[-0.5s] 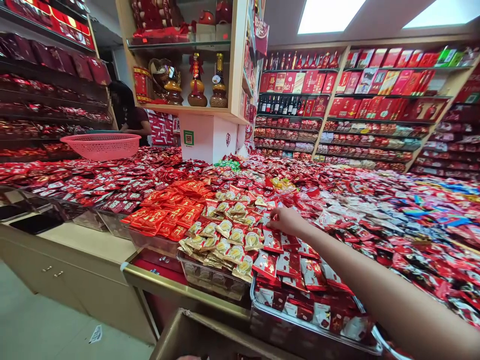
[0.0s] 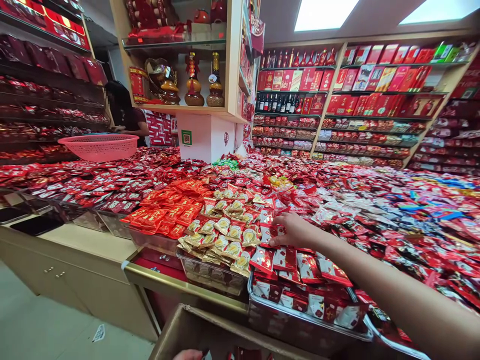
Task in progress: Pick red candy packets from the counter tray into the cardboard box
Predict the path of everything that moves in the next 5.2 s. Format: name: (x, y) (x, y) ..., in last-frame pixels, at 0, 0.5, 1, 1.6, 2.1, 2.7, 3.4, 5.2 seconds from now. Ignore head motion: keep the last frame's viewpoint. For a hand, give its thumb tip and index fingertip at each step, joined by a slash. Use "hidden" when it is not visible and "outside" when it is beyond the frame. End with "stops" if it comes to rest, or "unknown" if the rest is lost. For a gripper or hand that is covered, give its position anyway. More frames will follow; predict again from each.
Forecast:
red and white candy packet: hidden hidden outside outside (289, 315) (313, 255) (312, 270) hidden
red and white candy packet: hidden hidden hidden hidden hidden (347, 309) (347, 309) (364, 298)
right hand: (270, 243)/(273, 228) (279, 253)/(276, 246) outside outside (363, 321)/(346, 303) (344, 269)/(337, 262) (343, 269)/(336, 260) unknown

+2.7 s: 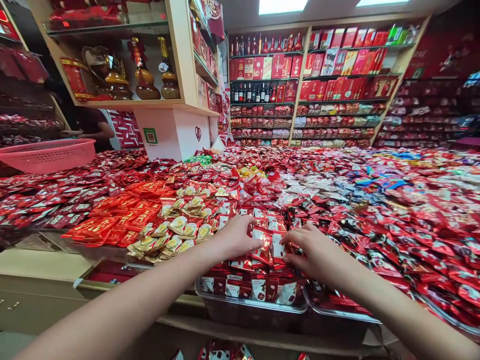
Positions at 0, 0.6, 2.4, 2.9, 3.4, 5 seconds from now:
red and white candy packet: (261, 245) (259, 260) hidden hidden hidden hidden
red and white candy packet: (287, 292) (287, 292) (297, 279) (295, 286) (298, 276) (290, 285)
left hand: (264, 243)/(260, 227) (263, 245)/(262, 246) (286, 242)/(295, 259) (281, 263)/(284, 269) (292, 261)/(293, 274) (280, 254)/(281, 265)

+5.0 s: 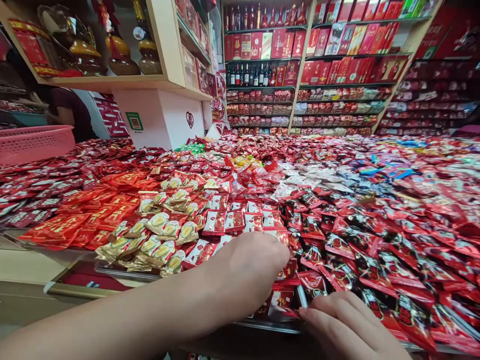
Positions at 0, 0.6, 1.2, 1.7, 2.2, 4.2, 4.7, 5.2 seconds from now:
red and white candy packet: (285, 300) (286, 289) (299, 291) (296, 290) (296, 290) (285, 302) stops
left hand: (273, 263)/(275, 276) (275, 273)/(277, 284) (290, 282)/(288, 296) (287, 286)/(292, 295) (284, 296)/(293, 290) unknown

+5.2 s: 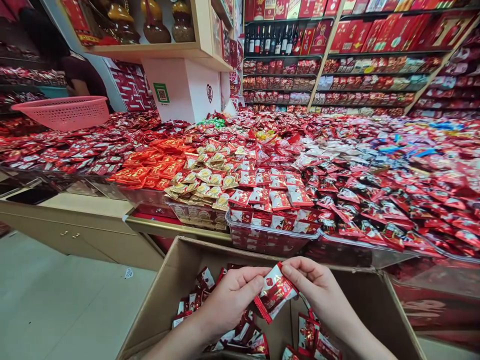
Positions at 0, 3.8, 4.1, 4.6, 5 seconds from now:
red and white candy packet: (305, 215) hidden (295, 211) (301, 214) (303, 215)
left hand: (269, 278)/(282, 272) (271, 211)/(280, 203) (278, 206)/(288, 204) (283, 209)/(281, 215) (277, 213)/(275, 218)
right hand: (283, 266)/(281, 276) (278, 200)/(275, 208) (302, 205)/(295, 211) (307, 210)/(300, 216) (304, 211)/(299, 216)

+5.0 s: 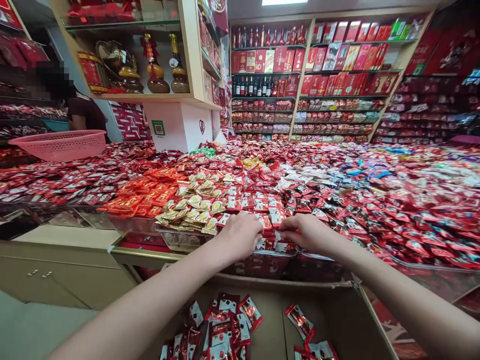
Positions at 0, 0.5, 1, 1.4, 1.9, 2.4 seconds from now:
red and white candy packet: (283, 235) (292, 215) (293, 217) (283, 223) (279, 234) hidden
left hand: (260, 234)/(259, 239) (271, 238)/(269, 236) (282, 244)/(279, 236) (285, 251)/(276, 247) (282, 249)/(278, 247) (263, 224)/(266, 231)
right hand: (284, 232)/(280, 236) (298, 210)/(296, 212) (303, 217)/(299, 216) (295, 223)/(290, 222) (287, 233)/(284, 241) (284, 233)/(283, 240)

